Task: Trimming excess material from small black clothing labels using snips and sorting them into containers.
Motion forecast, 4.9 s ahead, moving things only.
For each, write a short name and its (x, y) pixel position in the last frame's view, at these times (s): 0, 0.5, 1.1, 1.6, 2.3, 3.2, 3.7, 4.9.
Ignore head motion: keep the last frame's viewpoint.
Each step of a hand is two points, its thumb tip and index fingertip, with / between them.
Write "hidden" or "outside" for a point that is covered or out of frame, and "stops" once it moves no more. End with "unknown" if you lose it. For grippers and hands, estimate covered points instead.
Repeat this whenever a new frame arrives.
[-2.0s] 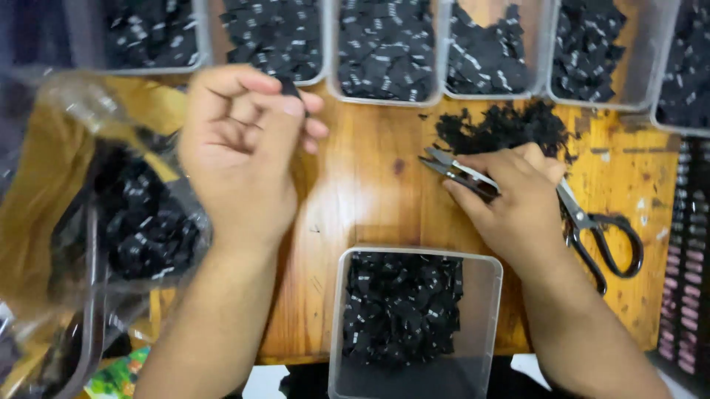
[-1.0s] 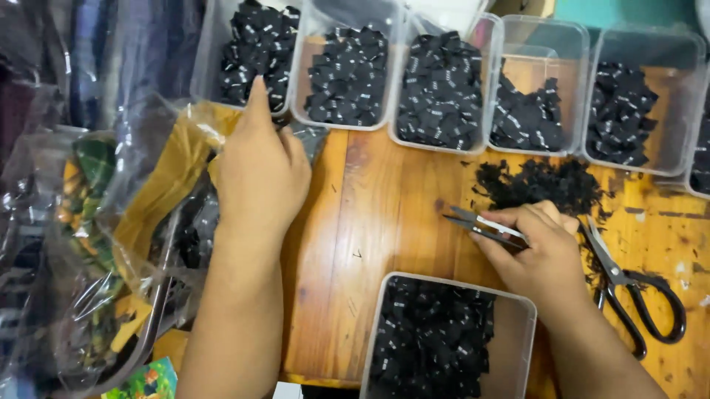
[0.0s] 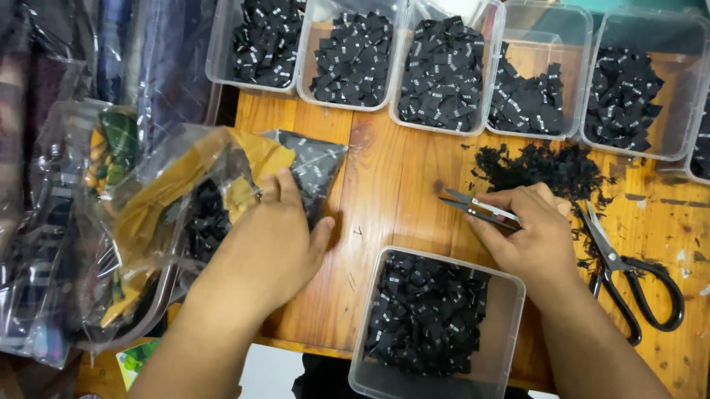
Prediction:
metal thread snips: (480, 209) (482, 211) (479, 208) (487, 197) (528, 203) (539, 198) (520, 195) (519, 180)
taped plastic bag of black labels: (227, 194) (243, 200) stops
small black clothing label: hidden hidden hidden hidden hidden (473, 216) (456, 192) (476, 189)
left hand: (328, 219)/(281, 168) (287, 123)/(309, 74) (303, 133)/(302, 114) (293, 124)/(311, 104) (391, 302)/(403, 307) (470, 228)/(478, 216) (451, 201)/(450, 191) (470, 195)/(475, 180)
right hand: (472, 219)/(480, 203) (473, 220)/(481, 205) (469, 218)/(477, 202) (471, 203)/(489, 188) (521, 204)/(521, 196) (557, 199)/(516, 194) (487, 202)/(490, 194) (523, 189)/(490, 184)

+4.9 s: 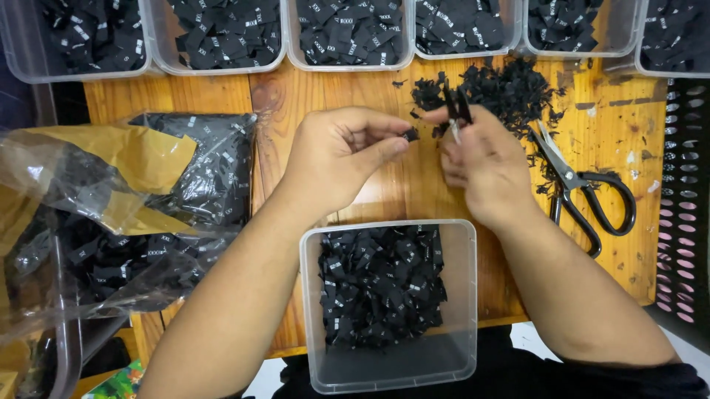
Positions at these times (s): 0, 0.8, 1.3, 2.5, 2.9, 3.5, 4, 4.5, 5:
metal thread snips: (457, 113) (437, 134) (435, 142) (429, 142) (427, 134) (430, 139) stops
small black clothing label: (410, 134) (399, 122) (392, 117) (393, 118) (398, 120) (388, 112) (390, 114) (398, 121) (398, 120)
left hand: (404, 143)/(407, 123) (395, 126)/(395, 119) (390, 123)/(387, 117) (394, 124)/(389, 120) (395, 128)/(392, 120) (386, 118)/(387, 116) (389, 120)/(390, 116) (397, 128)/(396, 121) (399, 127)/(395, 122)
right hand: (463, 123)/(426, 123) (443, 146)/(439, 130) (430, 148)/(435, 135) (423, 150)/(430, 139) (436, 142)/(439, 139) (432, 145)/(435, 136) (428, 149)/(433, 139) stops

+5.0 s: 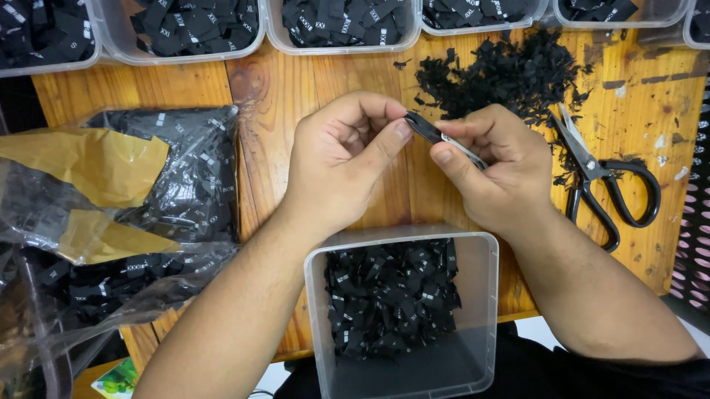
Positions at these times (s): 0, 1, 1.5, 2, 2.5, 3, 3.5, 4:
metal thread snips: (444, 137) (443, 138) (449, 137) (446, 127) (484, 98) (493, 124) (466, 140) (482, 126)
small black clothing label: (407, 117) (409, 118) (412, 123) (417, 124) (438, 113) (452, 121) (428, 155) (435, 146)
left hand: (409, 126)/(404, 119) (407, 129)/(403, 122) (411, 131)/(409, 126) (413, 132)/(417, 118) (412, 147)/(438, 97) (434, 165)/(449, 104) (424, 157)/(426, 143) (430, 162)/(423, 149)
right hand: (437, 147)/(445, 132) (437, 146)/(444, 135) (442, 146)/(450, 131) (449, 135)/(454, 127) (470, 124)/(470, 83) (456, 136)/(463, 142) (438, 154)/(436, 154) (453, 145)/(447, 141)

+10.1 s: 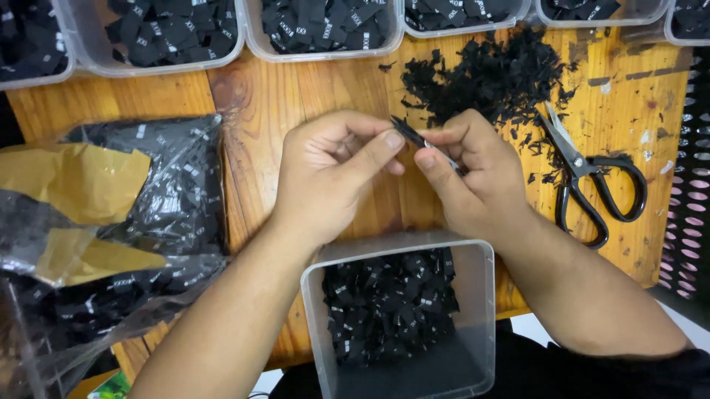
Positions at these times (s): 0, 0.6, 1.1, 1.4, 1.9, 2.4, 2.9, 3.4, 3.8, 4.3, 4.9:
metal thread snips: (426, 145) (430, 128) (429, 143) (429, 143) (428, 143) (429, 128) (457, 122) (468, 132) (462, 126) (467, 121) (460, 127)
small black clothing label: (398, 130) (402, 126) (397, 126) (397, 126) (396, 125) (400, 126) (391, 120) (416, 143) hidden hidden hidden
left hand: (399, 143)/(398, 135) (401, 140)/(400, 132) (396, 139)/(396, 129) (396, 139)/(396, 129) (396, 139)/(394, 132) (399, 139)/(399, 131) (364, 123)/(393, 108) (410, 152)/(426, 139) (187, 62)/(183, 60) (162, 72)/(122, 7) (413, 266)/(412, 273)
right hand: (425, 155)/(431, 145) (445, 144)/(444, 139) (427, 156)/(429, 140) (428, 156)/(432, 140) (427, 154)/(430, 140) (441, 144)/(441, 137) (470, 117)/(442, 109) (429, 134)/(431, 127) (442, 129)/(436, 109) (446, 128)/(446, 101) (439, 128)/(446, 104)

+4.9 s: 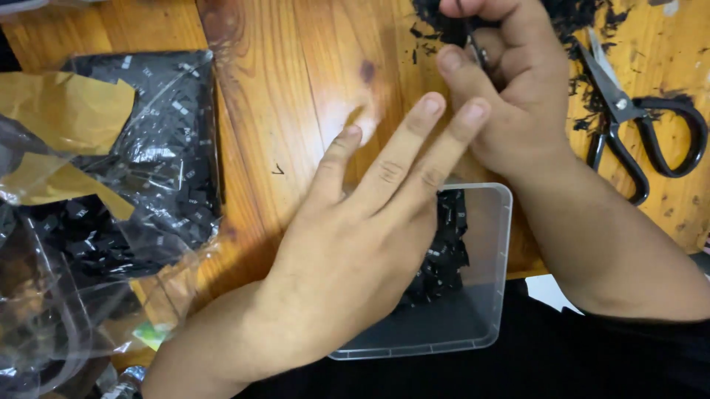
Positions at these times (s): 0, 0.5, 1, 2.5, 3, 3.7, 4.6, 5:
metal thread snips: (475, 44) (498, 40) (480, 84) (498, 133) (468, 81) (432, 67) (428, 70) (431, 74)
small black clothing label: hidden (460, 187) (428, 121) (426, 159) (399, 78) (383, 44) (382, 48) (387, 54)
left hand: (413, 206)/(412, 215) (446, 206)/(436, 190) (420, 144)/(407, 140) (423, 169)/(421, 156) (390, 79)/(392, 82) (378, 57)/(378, 43) (385, 61)/(380, 50) (388, 68)/(383, 50)
right hand: (450, 47)/(460, 13) (461, 51)/(462, 20) (439, 118)/(436, 103) (439, 168)/(433, 140) (427, 90)/(424, 77) (428, 79)/(414, 59) (421, 86)/(411, 47) (423, 87)/(412, 51)

